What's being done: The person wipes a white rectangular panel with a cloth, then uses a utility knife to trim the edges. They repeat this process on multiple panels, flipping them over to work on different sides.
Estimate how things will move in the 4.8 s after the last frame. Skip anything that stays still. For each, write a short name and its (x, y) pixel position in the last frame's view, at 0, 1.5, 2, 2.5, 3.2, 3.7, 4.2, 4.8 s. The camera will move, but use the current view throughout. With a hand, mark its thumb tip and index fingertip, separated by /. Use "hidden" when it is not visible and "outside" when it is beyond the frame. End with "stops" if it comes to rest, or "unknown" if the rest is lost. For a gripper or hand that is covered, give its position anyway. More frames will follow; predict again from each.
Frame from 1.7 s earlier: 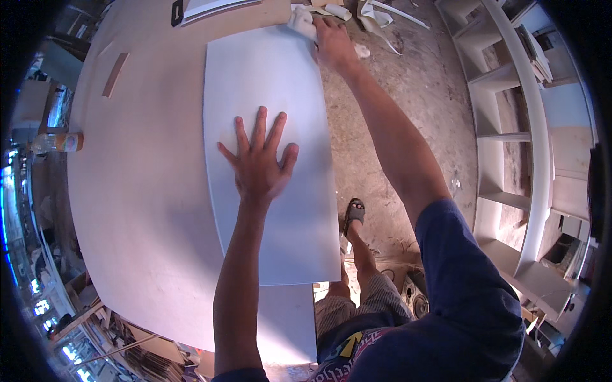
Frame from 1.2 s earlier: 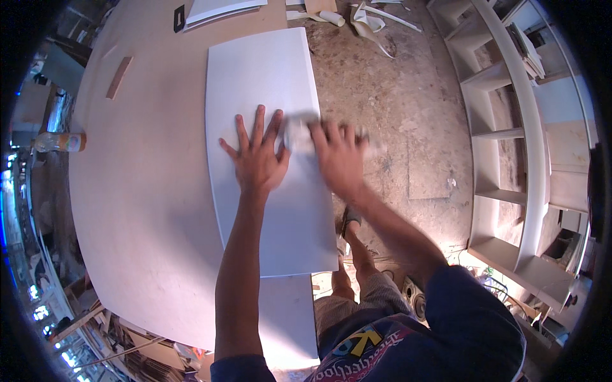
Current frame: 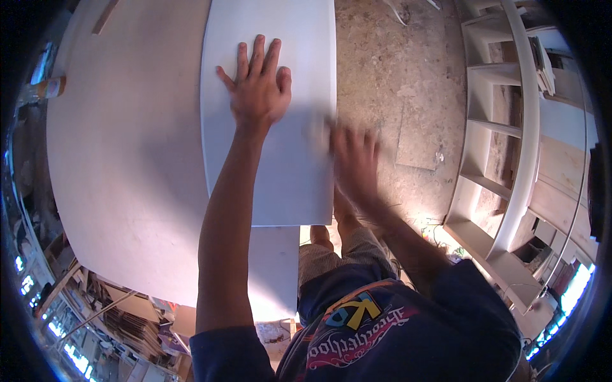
white rectangular panel: (270, 95) hidden (264, 123) (245, 114) (234, 123) (223, 131) (222, 126) (225, 122)
off-white cloth rag: (330, 137) (368, 136) (376, 106) (396, 189) (387, 126) (236, 96) (151, 109) (312, 19)
right hand: (335, 146)/(333, 121) (374, 151)/(380, 123) (373, 132)/(381, 111) (393, 206)/(400, 192) (404, 138)/(392, 125) (235, 119)/(224, 123) (152, 125)/(143, 128) (340, 8)/(314, 8)

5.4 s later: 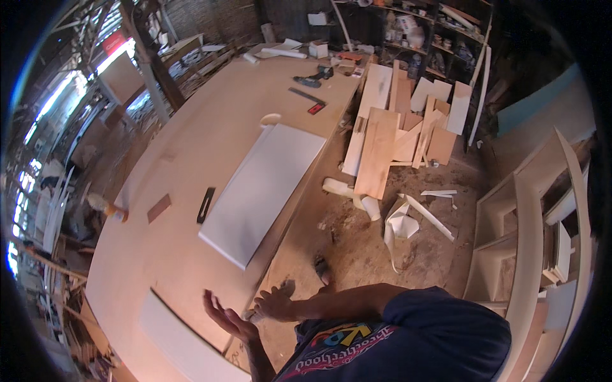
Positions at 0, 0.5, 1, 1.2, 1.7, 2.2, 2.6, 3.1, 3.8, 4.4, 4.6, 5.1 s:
white rectangular panel: (182, 346) (182, 346) (182, 346) (182, 346) (182, 346) (182, 346) (182, 346) (190, 349) (192, 366) (199, 359) (202, 343) (201, 337)
off-white cloth rag: (268, 304) (262, 181) stops
black slotted metal blade: (206, 205) (206, 205) (206, 205) (206, 205) (206, 205) (206, 205) (206, 205) (207, 207) (172, 272) outside outside outside
left hand: (228, 312)/(210, 296) (317, 273)/(321, 274) (325, 243)/(327, 244) (327, 216)/(327, 216) (320, 243)/(320, 252) (317, 318)/(316, 325) (277, 362)/(278, 367) (260, 381)/(263, 379) outside outside outside (191, 378)/(194, 378)
right hand: (264, 310)/(261, 306) (288, 226)/(279, 212) (349, 171)/(351, 168) (313, 136)/(313, 135) (305, 134)/(304, 133) (274, 120)/(278, 118) (223, 180)/(214, 180) (229, 184)/(219, 182) (202, 243)/(204, 236) (309, 372)/(303, 375) outside outside

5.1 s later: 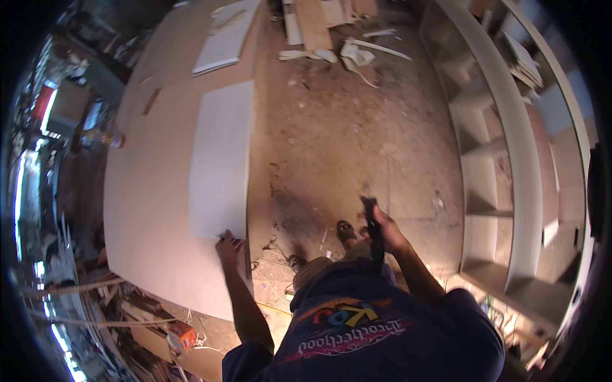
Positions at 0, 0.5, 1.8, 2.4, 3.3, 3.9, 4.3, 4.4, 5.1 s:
white rectangular panel: (222, 156) (230, 184) stops
black slotted metal blade: (373, 229) (252, 279) (256, 239) (260, 232) (260, 233) (260, 231) (271, 229) (269, 227) (260, 230)
left hand: (229, 233)/(234, 237) (233, 275)/(246, 270) (253, 228)/(252, 210) (254, 221)/(254, 205) stops
right hand: (378, 206)/(361, 214) (255, 287)/(250, 253) (252, 246)/(264, 228) (255, 239)/(267, 221) (254, 238)/(269, 222) (250, 235)/(269, 220) (258, 233)/(278, 220) (258, 232)/(278, 218) (251, 235)/(269, 219)

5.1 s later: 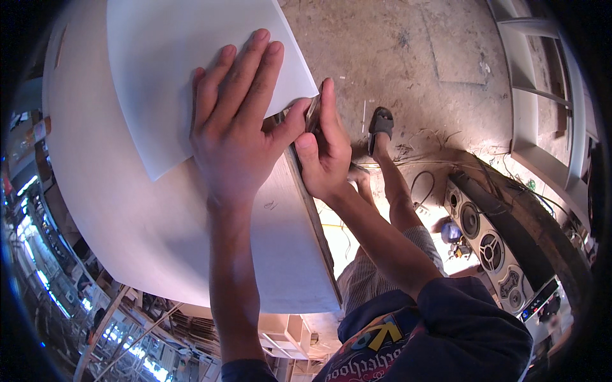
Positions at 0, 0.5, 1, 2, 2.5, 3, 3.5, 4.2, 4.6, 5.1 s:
white rectangular panel: (195, 50) (195, 50) (195, 50) (200, 57) (194, 47) (194, 47) (194, 47) (193, 31) (188, 29) (198, 38)
black slotted metal blade: (315, 115) (338, 104) (347, 124) (325, 119) (323, 97) (339, 116) (331, 122) (330, 108) (321, 104) (328, 104)
left hand: (295, 97)/(281, 50) (290, 98)/(282, 49) (305, 99)/(302, 87) (273, 85)/(250, 23) (289, 97)/(251, 19) (292, 95)/(245, 15) (290, 113)/(246, 27) (207, 1)/(162, 7) (215, 12)/(168, 14) (249, 62)/(190, 48)
right hand: (291, 139)/(327, 79) (350, 92)/(370, 55) (347, 137)/(346, 93) (327, 138)/(329, 86) (321, 120)/(327, 89) (343, 134)/(334, 98) (331, 142)/(329, 99) (329, 123)/(327, 90) (323, 121)/(322, 89) (330, 113)/(327, 82)

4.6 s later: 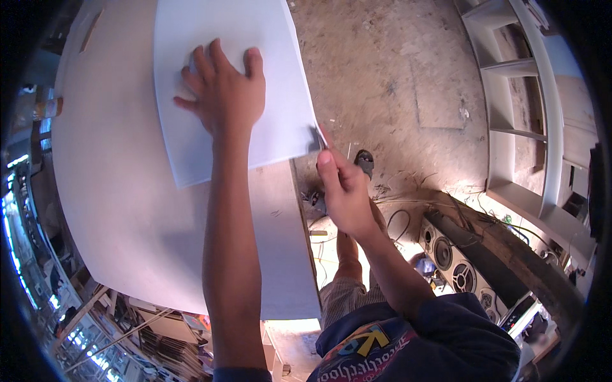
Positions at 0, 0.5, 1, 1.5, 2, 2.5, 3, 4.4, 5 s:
white rectangular panel: (229, 65) (240, 76) (234, 48) (232, 49) (233, 61) hidden hidden (235, 28) (245, 38)
black slotted metal blade: (320, 143) (325, 143) (309, 31) outside (433, 108) (356, 9) outside (379, 78) (367, 85)
left hand: (253, 57)/(214, 45) (273, 103)/(231, 81) (278, 111)/(233, 87) (284, 129)/(236, 103) (198, 101)/(165, 87) unknown
right hand: (322, 155)/(322, 132) (327, 150)/(326, 127) (302, 20)/(303, 25) outside (415, 81)/(416, 84) (355, 12)/(355, 4) outside (376, 104)/(384, 58) (363, 95)/(361, 72)

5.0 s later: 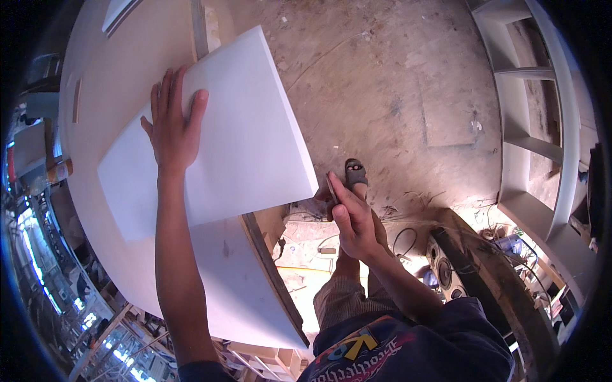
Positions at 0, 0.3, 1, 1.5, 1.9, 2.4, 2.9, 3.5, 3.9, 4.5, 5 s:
white rectangular panel: (210, 148) (213, 150) (210, 154) (195, 151) (194, 188) (194, 166) (198, 166) (202, 166) (199, 167) (185, 170) (185, 177)
black slotted metal blade: (334, 194) (321, 203) (311, 164) (307, 36) (397, 193) (330, 155) (322, 157) (322, 158) (343, 154) (322, 138) (374, 96)
left hand: (206, 93)/(181, 71) (207, 92)/(180, 69) (212, 95)/(186, 71) (219, 105)/(192, 74) (251, 192)/(232, 140) (291, 164)/(239, 104) unknown
right hand: (328, 209)/(330, 174) (317, 217)/(320, 180) (308, 178)/(311, 150) outside/(290, 18) (391, 168)/(382, 172) (327, 177)/(319, 136) (317, 183)/(308, 141) (316, 184)/(307, 142) (336, 128)/(332, 114) (328, 157)/(291, 119) (351, 90)/(361, 69)

